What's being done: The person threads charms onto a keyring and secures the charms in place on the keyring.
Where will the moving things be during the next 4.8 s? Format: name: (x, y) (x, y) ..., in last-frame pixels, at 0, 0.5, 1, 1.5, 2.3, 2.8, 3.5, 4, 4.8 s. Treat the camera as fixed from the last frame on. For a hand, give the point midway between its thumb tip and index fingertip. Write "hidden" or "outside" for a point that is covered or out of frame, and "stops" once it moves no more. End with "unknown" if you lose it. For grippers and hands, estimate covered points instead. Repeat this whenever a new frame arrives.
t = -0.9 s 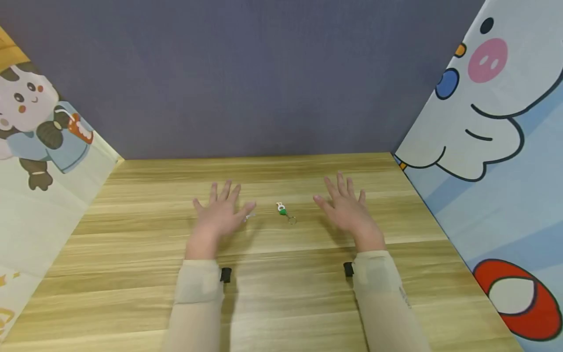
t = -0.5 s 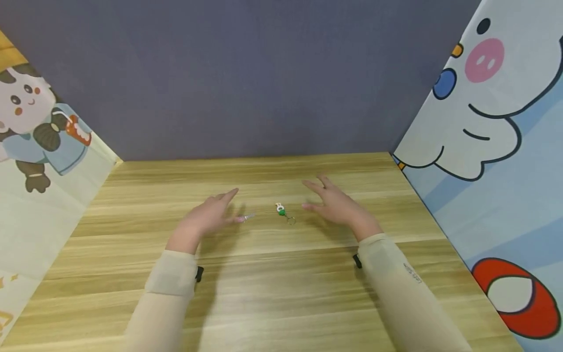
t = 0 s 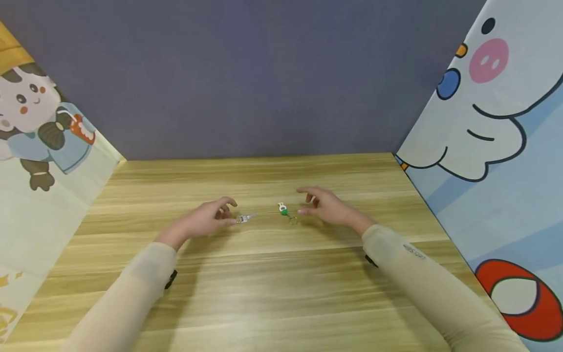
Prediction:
small silver key with ring: (245, 219) (245, 219) (244, 219) (245, 219) (239, 215) (242, 186) (267, 188) (276, 193) (277, 197)
green and white bunny charm with keyring: (284, 210) (284, 210) (283, 211) (283, 211) (293, 216) (293, 190) (291, 190) (308, 198) (302, 210)
left hand: (238, 215) (238, 223) (240, 220) (240, 221) (235, 212) (243, 184) (268, 185) (277, 190) (279, 195)
right hand: (300, 201) (294, 221) (292, 223) (294, 225) (300, 210) (302, 188) (305, 189) (307, 189) (299, 199)

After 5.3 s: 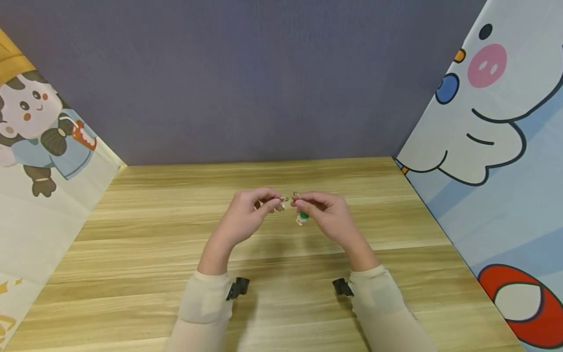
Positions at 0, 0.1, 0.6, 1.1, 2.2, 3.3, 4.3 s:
small silver key with ring: (282, 203) (284, 204) (288, 208) (287, 205) (294, 216) stops
left hand: (283, 202) (285, 203) (290, 205) (290, 201) (291, 212) (287, 209) (292, 212)

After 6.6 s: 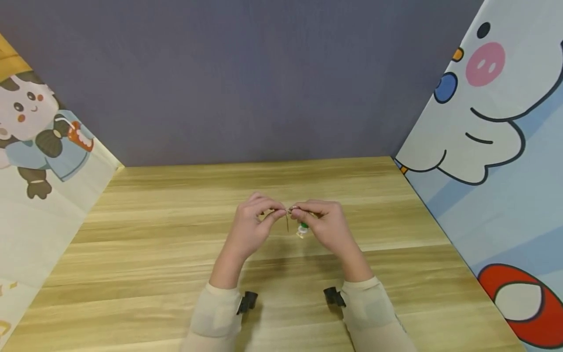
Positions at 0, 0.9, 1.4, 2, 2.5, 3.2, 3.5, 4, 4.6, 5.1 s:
small silver key with ring: (287, 220) (289, 219) (290, 218) (287, 218) (288, 220) (289, 218) (289, 220) (289, 216) (287, 206) (288, 204)
green and white bunny charm with keyring: (303, 228) (301, 225) (306, 224) (306, 226) (305, 228) hidden hidden hidden (303, 217) (300, 215)
left hand: (288, 213) (288, 211) (291, 213) (291, 213) (289, 214) (288, 213) (291, 214) (289, 210) (287, 199) (286, 196)
right hand: (293, 212) (294, 208) (295, 209) (294, 210) (294, 210) (294, 212) (296, 213) (294, 209) (292, 198) (291, 195)

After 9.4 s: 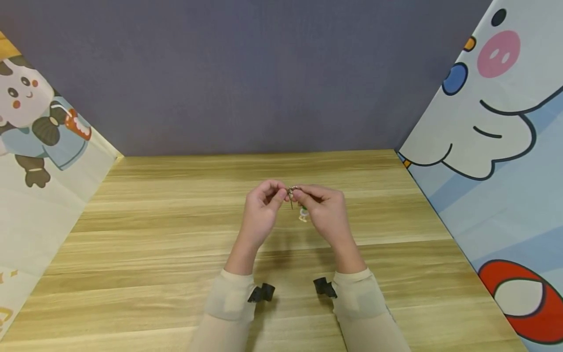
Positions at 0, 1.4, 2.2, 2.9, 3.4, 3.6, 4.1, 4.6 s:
small silver key with ring: (291, 198) (294, 201) (292, 202) (292, 205) (287, 207) (285, 202) (271, 202) (267, 207)
green and white bunny charm with keyring: (304, 211) hidden hidden hidden (321, 202) (316, 202) (310, 197) (304, 204)
left hand: (289, 192) (298, 191) (295, 193) (292, 195) (289, 194) (286, 196) (279, 203) (274, 209)
right hand: (295, 190) (298, 192) (297, 194) (301, 195) (301, 194) (298, 197) (304, 196) (303, 206)

